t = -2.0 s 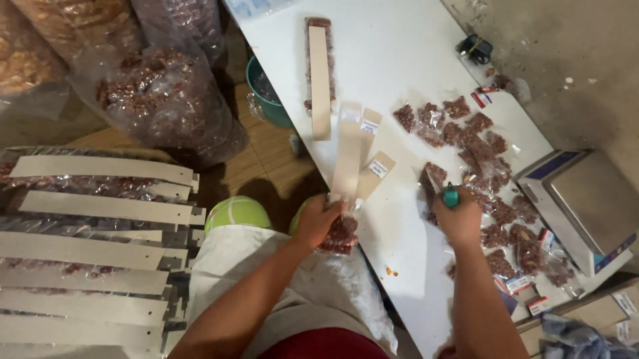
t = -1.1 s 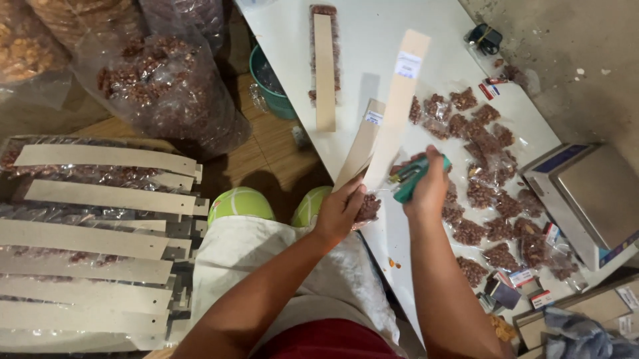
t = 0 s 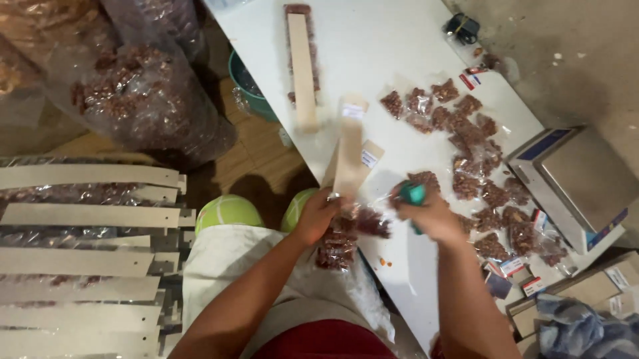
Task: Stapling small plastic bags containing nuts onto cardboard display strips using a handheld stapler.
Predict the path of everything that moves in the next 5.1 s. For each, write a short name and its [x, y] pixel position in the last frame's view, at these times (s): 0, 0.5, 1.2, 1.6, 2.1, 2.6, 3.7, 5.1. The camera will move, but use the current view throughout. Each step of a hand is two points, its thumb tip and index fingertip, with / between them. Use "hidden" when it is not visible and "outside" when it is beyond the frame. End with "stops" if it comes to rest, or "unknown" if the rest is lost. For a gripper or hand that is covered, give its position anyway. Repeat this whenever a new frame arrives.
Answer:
green handheld stapler: [413, 194] [393, 182] [435, 177] [439, 188] [385, 192] [382, 189] [388, 183] [426, 194]
labelled cardboard display strip: [346, 179] [364, 156] [365, 198] [342, 193] [353, 184] [362, 204] [352, 190] [341, 198]
small bag of nuts: [371, 221] [352, 213] [368, 237] [342, 235] hidden hidden hidden hidden
small bag of nuts: [426, 182] [426, 182] [426, 194] [427, 200] [348, 215] hidden hidden hidden
small bag of nuts: [430, 208] [430, 208] [430, 208] [430, 208] [430, 208] [430, 208] [348, 209] hidden
left hand: [344, 198]/[345, 191] [347, 197]/[349, 187] [358, 212]/[357, 205] [344, 207]/[338, 201] [342, 197]/[350, 198] [361, 209]/[366, 190] [342, 188]/[350, 189] [342, 188]/[337, 189]
right hand: [394, 205]/[393, 195] [379, 181]/[380, 182] [411, 174]/[418, 179] [420, 199]/[424, 193] [360, 197]/[367, 196] [406, 157]/[385, 176] [366, 191]/[370, 186] [413, 200]/[433, 192]

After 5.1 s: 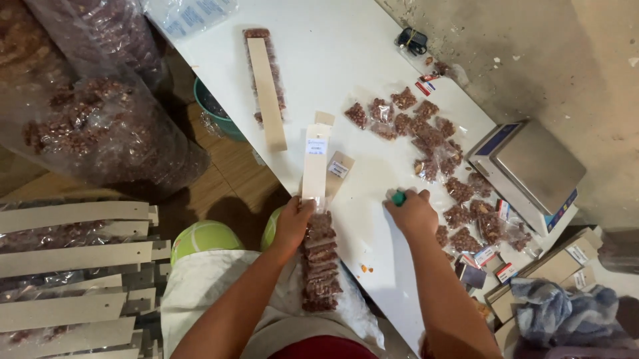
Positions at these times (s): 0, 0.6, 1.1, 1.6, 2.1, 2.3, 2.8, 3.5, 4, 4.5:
green handheld stapler: [398, 198] [401, 178] [358, 184] [347, 177] [426, 199] [448, 206] [366, 189] [363, 177] [404, 182] [475, 182]
labelled cardboard display strip: [316, 211] [315, 213] [325, 207] [329, 209] [309, 212] [316, 220] [327, 221] [329, 220] [326, 221] [320, 222]
small bag of nuts: hidden [389, 176] [322, 213] [326, 216] [313, 205] [319, 214] hidden hidden hidden hidden
small bag of nuts: hidden hidden [416, 209] [416, 209] [416, 209] [416, 209] [327, 215] [335, 212] [333, 210] hidden
left hand: [316, 202]/[313, 203] [315, 202]/[308, 196] [318, 193]/[322, 191] [320, 201]/[322, 185] [314, 191]/[306, 184] [319, 193]/[310, 190] [325, 194]/[330, 190] [330, 196]/[331, 184] [331, 196]/[328, 190] [326, 191]/[323, 185]
right hand: [386, 206]/[405, 195] [386, 187]/[394, 177] [332, 192]/[340, 190] [362, 140]/[350, 152] [411, 189]/[420, 189] [433, 218]/[442, 217] [353, 201]/[352, 195] [375, 147]/[363, 157] [393, 173]/[395, 172] [454, 183]/[466, 186]

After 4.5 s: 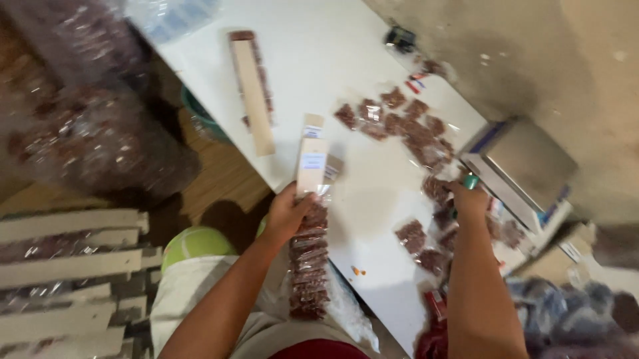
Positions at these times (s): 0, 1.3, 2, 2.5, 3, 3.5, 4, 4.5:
green handheld stapler: [468, 182] [339, 163] [401, 189] [442, 205] [480, 241] [398, 216] [361, 218] [368, 197]
labelled cardboard display strip: [310, 227] [306, 230] outside hidden hidden hidden [15, 270] [15, 270]
labelled cardboard display strip: [325, 186] [325, 186] [325, 186] [325, 186] [300, 203] [294, 187] [339, 145] [335, 142]
small bag of nuts: hidden hidden hidden hidden [455, 241] [391, 205] [330, 246] [333, 230]
left hand: [317, 196]/[313, 189] [318, 194]/[317, 180] outside [283, 238]/[263, 222] [290, 231]/[281, 216] [270, 230]/[276, 223] [319, 210]/[319, 211] [328, 210]/[331, 201]
right hand: [447, 183]/[460, 187] [369, 138]/[357, 144] unknown

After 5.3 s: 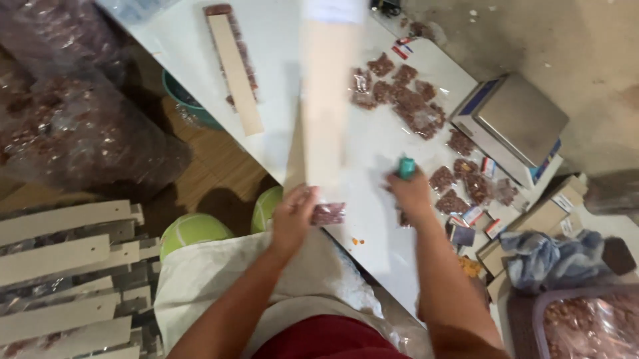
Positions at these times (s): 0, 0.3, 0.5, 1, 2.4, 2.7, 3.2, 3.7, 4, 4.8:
green handheld stapler: [405, 169] [425, 200] [395, 199] [364, 162] [408, 187] [362, 167] [364, 152] [374, 164] [523, 195] [352, 169]
labelled cardboard display strip: [326, 110] [315, 151] [324, 128] [331, 99] [295, 134] [316, 128] [321, 89] [349, 117] [302, 180] [319, 124]
small bag of nuts: [409, 220] [408, 222] [367, 221] [331, 199] [306, 205] hidden hidden hidden hidden hidden
small bag of nuts: [441, 179] [441, 179] [441, 179] [441, 179] [392, 177] [323, 199] [315, 191] [336, 216] [309, 234] hidden
small bag of nuts: hidden hidden hidden hidden hidden hidden hidden hidden [504, 192] [323, 197]
left hand: [316, 191]/[316, 184] [312, 198]/[309, 179] [317, 191]/[318, 182] [325, 184]/[327, 170] [304, 181]/[304, 178] [300, 171]/[309, 175] [307, 178]/[308, 164] [327, 197]/[322, 185] [306, 206]/[300, 211] [318, 182]/[318, 171]
right hand: [386, 179]/[396, 177] [415, 214]/[419, 206] [374, 218]/[372, 206] [333, 178]/[346, 167] [394, 192]/[405, 182] [341, 179]/[343, 173] [358, 123]/[350, 137] [382, 136]/[375, 149] [487, 201]/[493, 203] [328, 177]/[337, 180]

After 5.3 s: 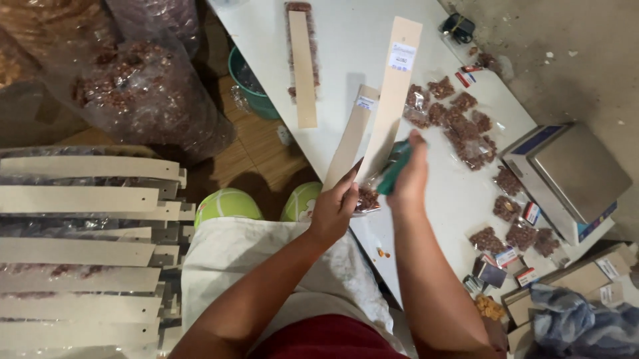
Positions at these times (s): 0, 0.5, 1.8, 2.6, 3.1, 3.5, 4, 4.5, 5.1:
green handheld stapler: [394, 168] [458, 200] [391, 188] [395, 184] [483, 218] [481, 220] [396, 198] [401, 187] [417, 184]
labelled cardboard display strip: [387, 115] [365, 190] [363, 164] [409, 155] [340, 192] [341, 191] [359, 192] [368, 187] [337, 210]
small bag of nuts: [365, 198] [358, 237] hidden hidden hidden hidden hidden hidden hidden
small bag of nuts: [486, 239] [486, 239] [351, 217] [345, 221] [342, 224] [340, 227] hidden hidden hidden
small bag of nuts: [520, 235] [520, 235] [520, 235] [520, 235] [520, 235] [520, 235] [351, 218] [360, 218] [341, 211]
small bag of nuts: [506, 208] [506, 208] [506, 208] [501, 205] [498, 203] [426, 203] [426, 203] hidden hidden
left hand: [356, 189]/[359, 168] [353, 211]/[347, 203] [351, 196]/[354, 188] [377, 209]/[373, 190] [346, 202]/[331, 197] [344, 202]/[339, 205] [342, 195]/[350, 194] [356, 200]/[357, 185] [336, 192]/[336, 189]
right hand: [415, 131]/[393, 146] [441, 202]/[447, 205] [360, 197]/[371, 193] [422, 150]/[404, 162] [470, 228]/[496, 214] [459, 225]/[475, 220] [373, 208]/[378, 204] [413, 156]/[397, 171] [407, 195]/[421, 185]

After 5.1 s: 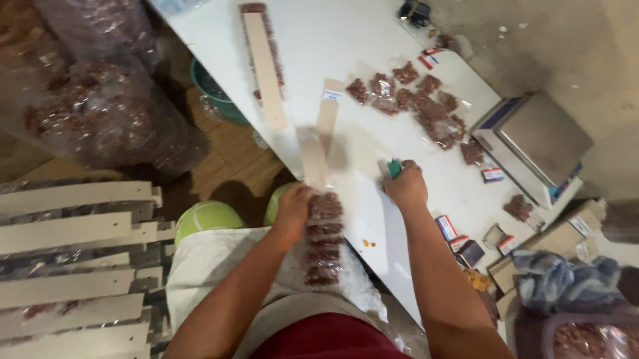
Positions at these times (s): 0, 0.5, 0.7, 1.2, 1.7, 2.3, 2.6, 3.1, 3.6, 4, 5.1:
green handheld stapler: [394, 169] [377, 183] [370, 173] [365, 165] [468, 181] [487, 185] [375, 160] [375, 149] [391, 153] [359, 267] [328, 235]
labelled cardboard display strip: [319, 204] [334, 178] [335, 178] [345, 179] [321, 178] [321, 181] [336, 176] [340, 177] [334, 175] [321, 181] [319, 178]
small bag of nuts: hidden [340, 211] [335, 199] [343, 201] [329, 194] [324, 189] hidden hidden hidden hidden hidden
small bag of nuts: [517, 207] [517, 207] [517, 207] [517, 207] [517, 207] [440, 188] [334, 182] [342, 181] [338, 171] [321, 165] [322, 165]
left hand: [316, 187]/[317, 184] [325, 178]/[326, 175] [332, 178]/[335, 173] [336, 182]/[335, 171] [326, 177]/[313, 167] [321, 169]/[317, 158] [328, 156]/[336, 156] [334, 168]/[333, 155] [330, 159]/[331, 153] [314, 150]/[317, 151] [321, 152]/[314, 150]
right hand: [386, 181]/[399, 169] [357, 192]/[360, 192] [344, 177]/[352, 180] [383, 122]/[361, 132] [463, 177]/[467, 180] [466, 191]/[469, 189] [350, 168]/[357, 163] [392, 113]/[372, 125] [386, 140]/[391, 139] [358, 276]/[339, 254] [322, 251]/[320, 203]

